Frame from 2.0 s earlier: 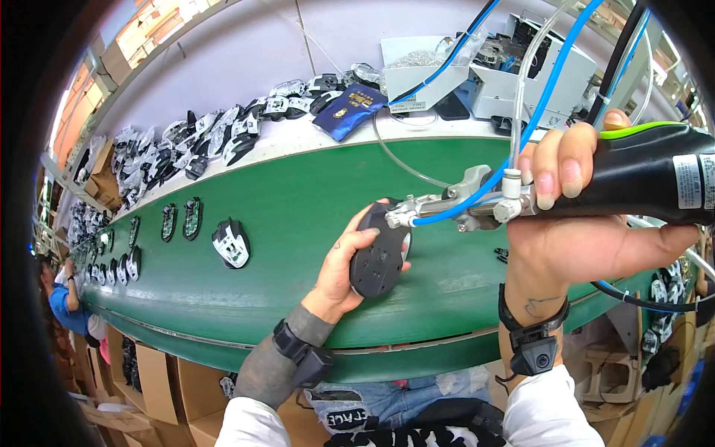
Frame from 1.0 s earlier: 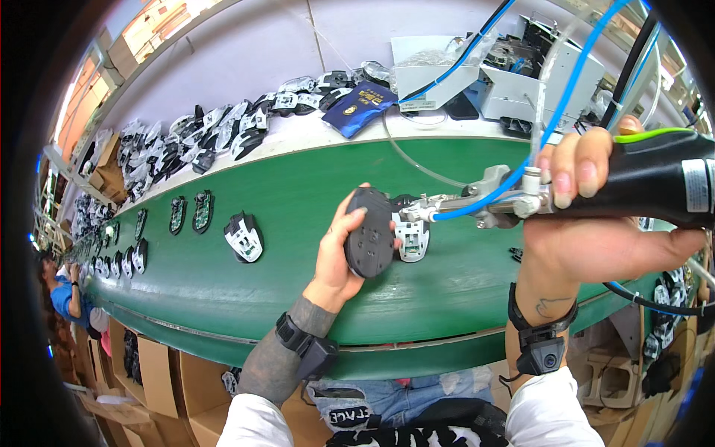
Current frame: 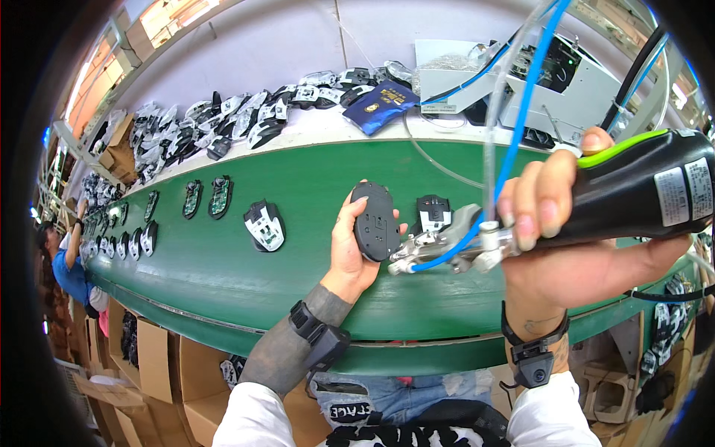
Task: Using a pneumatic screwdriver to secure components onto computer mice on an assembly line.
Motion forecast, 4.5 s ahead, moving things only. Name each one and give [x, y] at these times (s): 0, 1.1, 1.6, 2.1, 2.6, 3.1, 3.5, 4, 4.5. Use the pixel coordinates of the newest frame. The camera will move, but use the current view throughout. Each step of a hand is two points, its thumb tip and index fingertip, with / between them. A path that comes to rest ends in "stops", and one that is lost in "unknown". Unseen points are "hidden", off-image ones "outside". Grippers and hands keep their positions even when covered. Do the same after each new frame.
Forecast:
black and green pneumatic screwdriver: [592, 201] [599, 197] [627, 195] [634, 202] [638, 206] [643, 211] [626, 198] [638, 229] [601, 222]
black and white computer mouse: [374, 222] [421, 238] stops
black and white computer mouse: [264, 226] [264, 226] [339, 203] [411, 244] [412, 249] [401, 235] [400, 240] [365, 213] [367, 219]
left hand: [360, 200]/[373, 185] [351, 202]/[328, 181] [356, 199]/[351, 171] [395, 221]/[418, 202] [394, 227]/[418, 201] [385, 215]/[402, 192] [381, 218]/[405, 189] [355, 195]/[356, 170] [347, 197]/[366, 171]
right hand: [689, 238]/[586, 134] [699, 227]/[600, 122] [702, 239]/[626, 133] [698, 272]/[651, 145] [701, 277]/[651, 161] [707, 278]/[665, 152] [697, 264]/[642, 144] [681, 304]/[666, 168] [696, 260]/[611, 156]

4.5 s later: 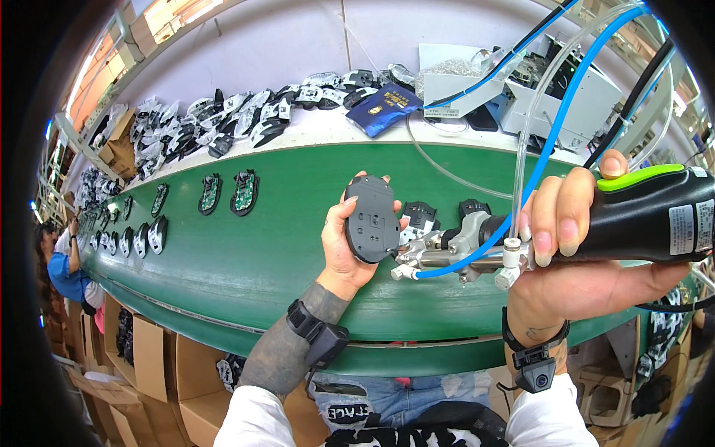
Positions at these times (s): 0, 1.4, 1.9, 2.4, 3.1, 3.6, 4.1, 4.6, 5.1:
black and green pneumatic screwdriver: [598, 223] [590, 213] [580, 202] [571, 192] [619, 216] [609, 208] [600, 199] [581, 182] [574, 159]
black and white computer mouse: [371, 219] [395, 210] [394, 222] stops
white and black mouse top shell: hidden hidden hidden hidden hidden hidden [158, 282] [232, 285] [275, 187]
white and black mouse top shell: hidden hidden hidden hidden hidden hidden [176, 314] [193, 261] [193, 261]
left hand: [351, 198]/[369, 173] [401, 219]/[388, 186] [154, 323]/[146, 324] [302, 377]/[280, 371] [304, 373]/[282, 364] [266, 370]/[256, 370] [157, 290]/[166, 287] [245, 253]/[221, 230] [292, 171]/[272, 161]
right hand: [689, 259]/[607, 162] [680, 244]/[590, 148] unknown

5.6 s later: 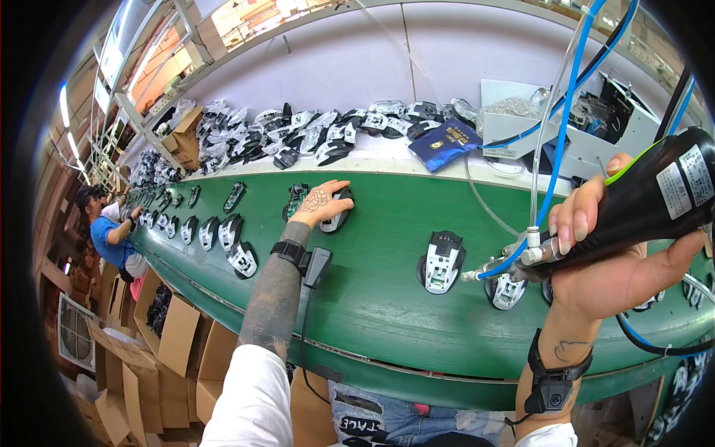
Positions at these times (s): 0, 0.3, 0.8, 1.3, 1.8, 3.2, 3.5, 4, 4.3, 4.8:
black and green pneumatic screwdriver: [614, 215] [607, 219] [617, 215] [618, 210] [616, 210] hidden hidden hidden [640, 238] [637, 237]
black mouse base with circuit board: [335, 215] hidden hidden hidden hidden [452, 286] [445, 269] [455, 283] [454, 287] [444, 267]
black mouse base with circuit board: [295, 201] [295, 201] [295, 201] [295, 201] [310, 203] hidden hidden hidden hidden hidden
white and black mouse top shell: [242, 260] [242, 260] [253, 246] [305, 199] [310, 201] [344, 216] stops
left hand: [350, 205]/[346, 184] [359, 204]/[351, 184] [273, 244]/[254, 228] [315, 204]/[302, 181] [320, 208]/[312, 185] [434, 264]/[462, 257] [428, 245]/[452, 244] [436, 258]/[463, 254] [435, 259]/[467, 258] [420, 240]/[444, 228]
right hand: [700, 241]/[606, 155] [707, 231]/[603, 153] [696, 230]/[603, 159] [699, 236]/[610, 162] [695, 226]/[609, 158] unknown

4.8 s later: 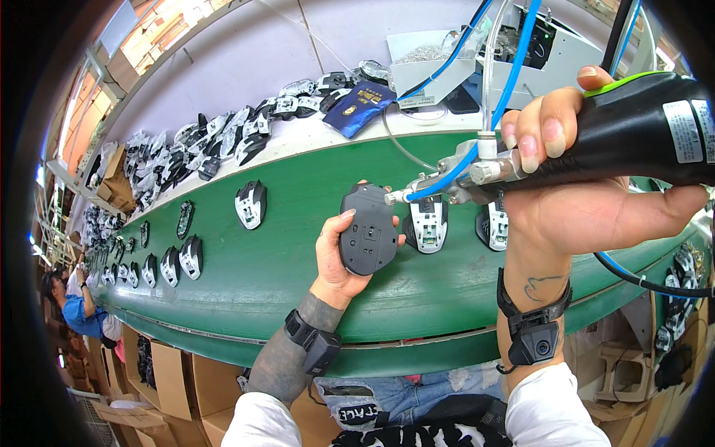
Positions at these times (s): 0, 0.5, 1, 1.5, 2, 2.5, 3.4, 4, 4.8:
black and green pneumatic screwdriver: [581, 143] [588, 146] [546, 162] [524, 173] [530, 159] [526, 142] [585, 128] [585, 136] [604, 152]
black mouse base with circuit board: [368, 229] [369, 237] [345, 226] [347, 227] [326, 223] [332, 224] [393, 219] stops
black mouse base with circuit board: hidden hidden hidden hidden hidden hidden [277, 197] [326, 204] [382, 237]
left hand: [346, 209]/[371, 190] [350, 215]/[377, 190] [347, 217]/[358, 193] [349, 215]/[357, 192] [321, 206]/[342, 186] [328, 201]/[348, 186] [300, 195]/[267, 174] [307, 197]/[324, 170] [374, 229]/[383, 193]
right hand: [685, 227]/[601, 85] [682, 227]/[586, 73] [678, 231]/[536, 75] [673, 204]/[497, 79] [680, 197]/[515, 60] [678, 169]/[492, 57] [698, 157]/[556, 59] [699, 186]/[577, 64] [687, 237]/[609, 72]

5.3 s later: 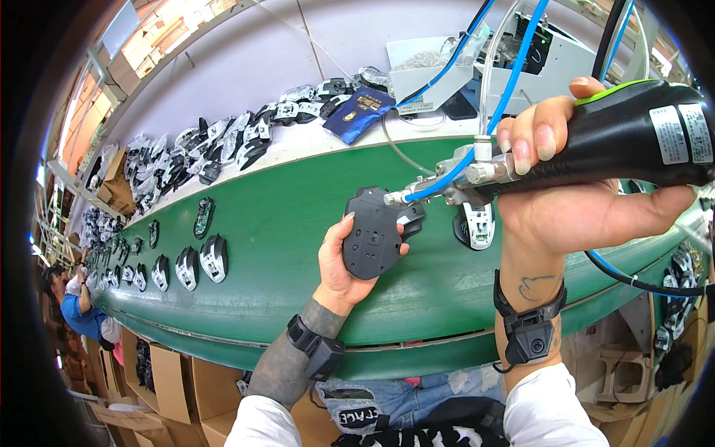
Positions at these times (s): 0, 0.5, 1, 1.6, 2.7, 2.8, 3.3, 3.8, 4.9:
black and green pneumatic screwdriver: [575, 145] [593, 159] [534, 164] [570, 181] [550, 148] [554, 146] [552, 146] [592, 163] [602, 162]
black mouse base with circuit board: [372, 234] [341, 219] [332, 220] [340, 223] [310, 241] stops
black mouse base with circuit board: [203, 218] [203, 218] [203, 218] [203, 218] [203, 218] [203, 218] [211, 216] [334, 230] [353, 243]
white and black mouse top shell: [213, 259] [213, 259] [213, 259] [213, 259] [230, 249] [221, 226] [224, 212] hidden hidden
left hand: [343, 214]/[377, 201] [323, 201]/[345, 190] [315, 202]/[341, 187] [328, 201]/[349, 194] [241, 243]/[222, 231] [237, 229]/[223, 213] [238, 213]/[230, 196] [337, 206]/[354, 187] [352, 221]/[363, 198]
right hand: [684, 213]/[580, 72] [693, 228]/[592, 67] [676, 200]/[520, 82] [699, 210]/[546, 55] [666, 166]/[536, 47] [667, 167]/[544, 50] [674, 181]/[541, 68] [696, 216]/[593, 90] [696, 224]/[596, 83]

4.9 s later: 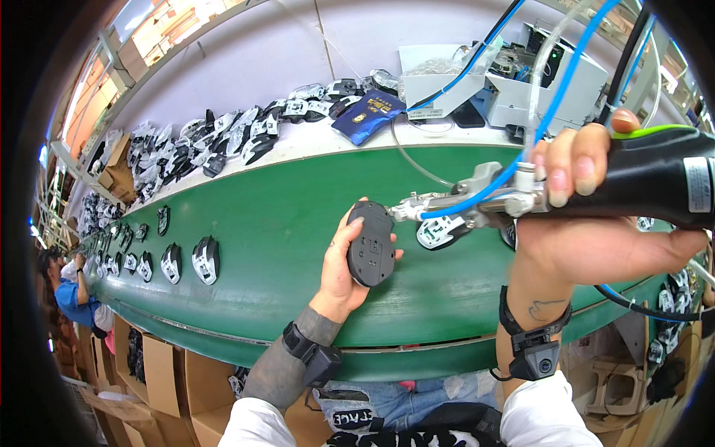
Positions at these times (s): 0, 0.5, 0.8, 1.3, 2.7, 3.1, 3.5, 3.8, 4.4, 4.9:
black and green pneumatic screwdriver: [609, 181] [586, 170] [585, 173] [537, 200] [546, 213] [538, 179] [560, 136] [570, 149] [610, 211] [615, 210]
black mouse base with circuit board: [370, 244] [369, 245] [369, 248] [323, 231] [355, 237] [341, 210] [348, 219] [351, 209] [350, 217] [350, 217]
left hand: [360, 222]/[371, 200] [348, 225]/[369, 198] [347, 226]/[369, 197] [311, 210]/[326, 185] [338, 216]/[355, 199] [360, 211]/[344, 184] [361, 227]/[345, 202] [367, 218]/[359, 190] [359, 246]/[337, 202] [357, 250]/[331, 202]
right hand: [692, 242]/[609, 108] [683, 223]/[584, 93] [685, 227]/[590, 109] [689, 222]/[532, 75] [691, 250]/[563, 92] [660, 199]/[493, 109] [642, 153]/[546, 79] [576, 167]/[581, 126] [539, 244]/[593, 211] [502, 262]/[589, 249]

